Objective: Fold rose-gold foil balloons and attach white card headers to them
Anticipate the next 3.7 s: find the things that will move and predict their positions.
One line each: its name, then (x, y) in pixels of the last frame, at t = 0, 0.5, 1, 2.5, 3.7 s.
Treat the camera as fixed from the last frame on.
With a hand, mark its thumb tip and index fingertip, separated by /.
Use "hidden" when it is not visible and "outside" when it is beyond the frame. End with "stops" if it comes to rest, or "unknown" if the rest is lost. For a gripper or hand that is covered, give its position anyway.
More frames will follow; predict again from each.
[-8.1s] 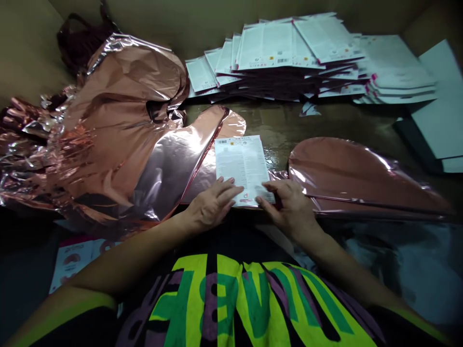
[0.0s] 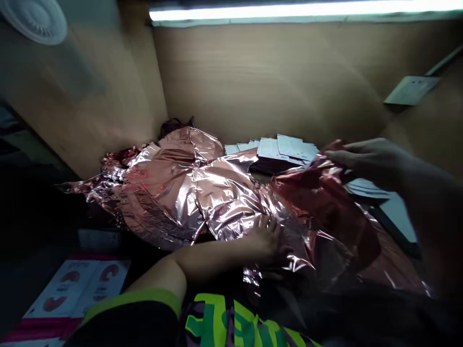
rose-gold foil balloon: (293, 212) (246, 209) (241, 218) (288, 165) (285, 218)
right hand: (318, 152)/(314, 159) (203, 195)/(215, 202) (226, 168)/(218, 170) (362, 166)/(347, 159) (319, 229)/(319, 234)

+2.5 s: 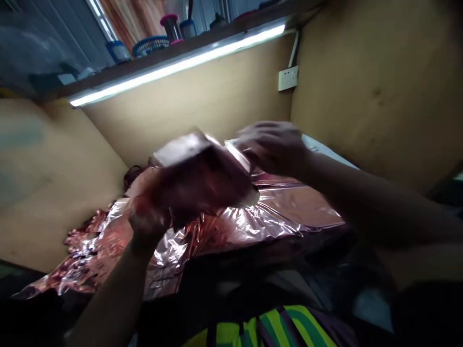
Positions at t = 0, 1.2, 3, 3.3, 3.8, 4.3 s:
rose-gold foil balloon: (203, 178) (254, 211) (247, 222) (249, 221) (258, 231) (245, 218)
left hand: (173, 203)/(181, 200) (243, 247)/(246, 219) (234, 227)/(228, 213) (242, 231)/(229, 211) (258, 249)/(262, 234) (241, 239)/(244, 241)
right hand: (236, 162)/(231, 160) (281, 207)/(285, 211) (250, 203)/(254, 198) (258, 206)/(260, 196) (272, 227)/(264, 216) (262, 238)/(258, 237)

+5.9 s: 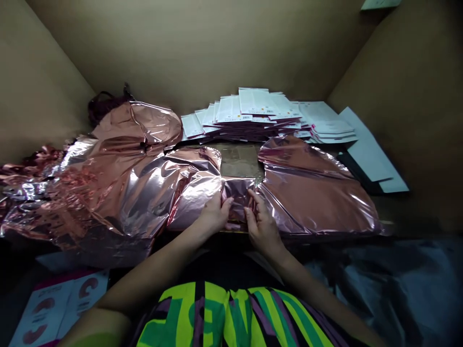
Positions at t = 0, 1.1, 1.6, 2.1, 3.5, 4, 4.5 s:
rose-gold foil balloon: (238, 200) (292, 172) (363, 148) (357, 153) (225, 219) (221, 222) (232, 215)
white and pink card package: (323, 117) (323, 117) (327, 116) hidden (150, 168) (188, 179) (215, 187)
right hand: (249, 208)/(250, 189) (297, 179)/(285, 165) (390, 145)/(351, 139) (383, 147)/(353, 144) (237, 218)/(230, 219) (233, 297)/(223, 230) (204, 255)/(212, 210)

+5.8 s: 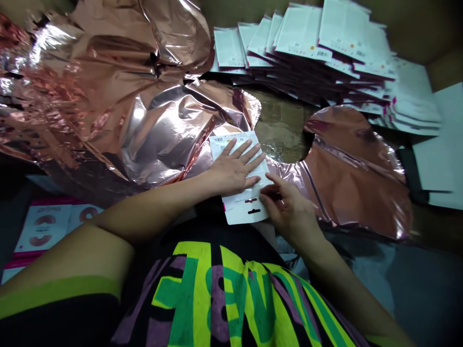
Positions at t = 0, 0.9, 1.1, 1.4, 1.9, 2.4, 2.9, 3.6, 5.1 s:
white and pink card package: (241, 177) (241, 179) (241, 179) (245, 179) (240, 177) (245, 177) (245, 164) (280, 130) hidden
rose-gold foil balloon: (159, 106) (159, 106) (159, 106) (159, 106) (159, 106) (159, 106) (159, 106) (159, 106) (170, 133)
right hand: (266, 195)/(266, 174) (272, 225)/(267, 211) (258, 192)/(258, 174) (263, 243)/(252, 229) (259, 190)/(254, 178) (265, 211)/(260, 203) (265, 193)/(269, 187) (242, 187)/(294, 162) (211, 74)/(216, 55)

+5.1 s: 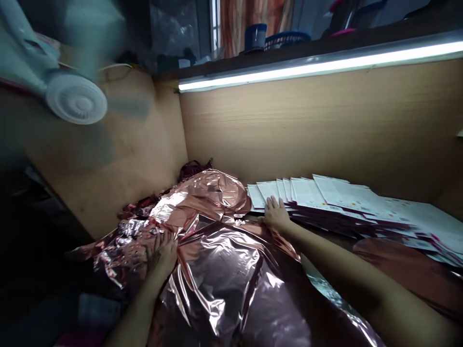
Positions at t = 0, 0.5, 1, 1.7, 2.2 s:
rose-gold foil balloon: (228, 265) (294, 266) outside outside hidden
left hand: (172, 241)/(172, 232) outside outside/(284, 325) outside/(266, 306) (324, 321)/(329, 259)
right hand: (254, 217)/(255, 205) (339, 245)/(326, 232) (425, 324)/(399, 273) unknown

